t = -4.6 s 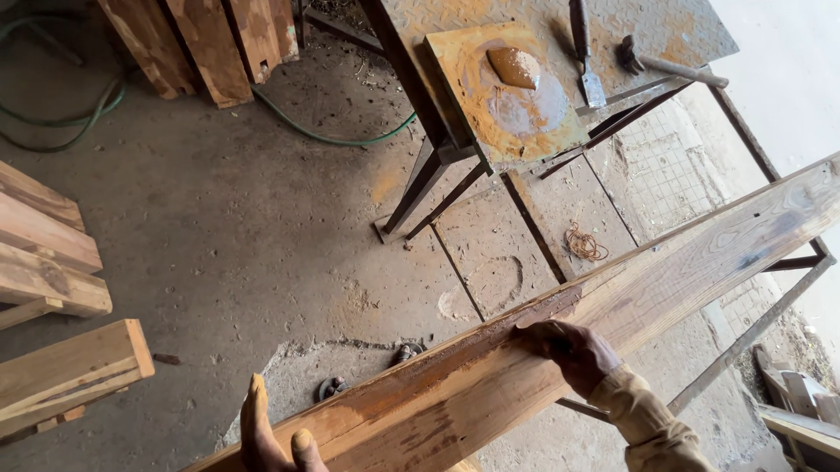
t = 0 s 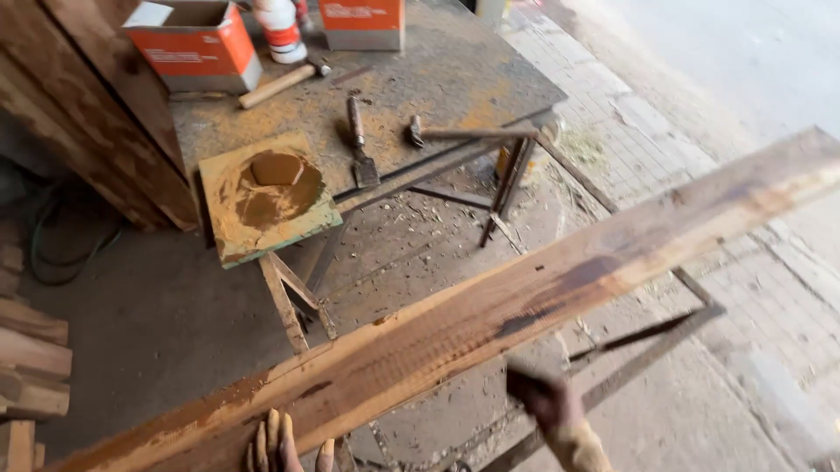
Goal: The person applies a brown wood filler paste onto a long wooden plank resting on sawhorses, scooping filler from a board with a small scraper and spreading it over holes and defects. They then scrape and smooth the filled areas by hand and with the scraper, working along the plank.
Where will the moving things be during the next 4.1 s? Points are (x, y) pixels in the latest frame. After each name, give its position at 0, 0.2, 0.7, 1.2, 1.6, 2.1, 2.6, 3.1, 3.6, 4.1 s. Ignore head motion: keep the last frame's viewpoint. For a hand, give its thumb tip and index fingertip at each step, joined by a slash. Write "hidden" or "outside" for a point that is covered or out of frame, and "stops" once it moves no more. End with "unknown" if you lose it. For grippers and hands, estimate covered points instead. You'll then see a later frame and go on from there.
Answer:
small flat filler scraper: (521, 382) (527, 374) (521, 331) (497, 352) (470, 362) (444, 385) (568, 274) (557, 269) (553, 274) (551, 272)
left hand: (328, 442)/(280, 420) (328, 437)/(278, 417) (335, 440)/(289, 417) (344, 444)/(304, 415) (345, 442)/(310, 412) (346, 445)/(312, 413) (358, 423)/(309, 406) (358, 418)/(305, 407) stops
right hand: (521, 400)/(520, 376) (537, 391)/(536, 372) (542, 335)/(539, 338) (504, 346)/(494, 353) (481, 358)/(472, 359) (454, 381)/(443, 381) (582, 272)/(567, 265) (575, 277)/(551, 268) (567, 285)/(546, 271) (568, 271)/(547, 273)

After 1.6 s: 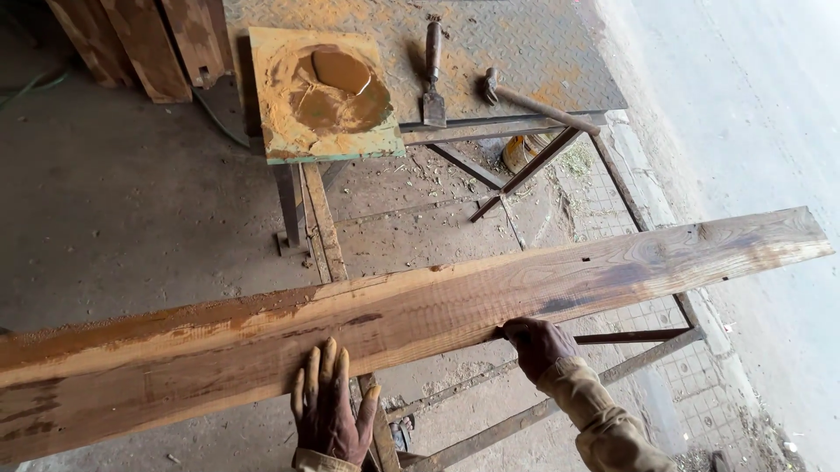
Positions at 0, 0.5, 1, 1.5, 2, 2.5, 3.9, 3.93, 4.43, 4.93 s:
small flat filler scraper: (500, 333) (472, 350) (603, 272) (590, 264) (592, 268) (586, 265) (579, 261) (573, 259) (595, 256) (590, 265)
left hand: (373, 389)/(337, 350) (374, 392)/(339, 351) (387, 371)/(335, 344) (386, 366)/(328, 344) (384, 366)/(325, 344) (387, 362)/(326, 340) (397, 348)/(345, 326) (397, 350)/(346, 326) (378, 358)/(328, 331) (388, 356)/(335, 330)
right hand: (515, 332)/(500, 331) (485, 349)/(470, 346) (618, 273)/(604, 263) (606, 276)/(584, 262) (603, 281)/(586, 263) (604, 268)/(580, 265) (582, 262)/(573, 258) (579, 263)/(571, 259) (592, 255)/(594, 260) (603, 280)/(579, 264)

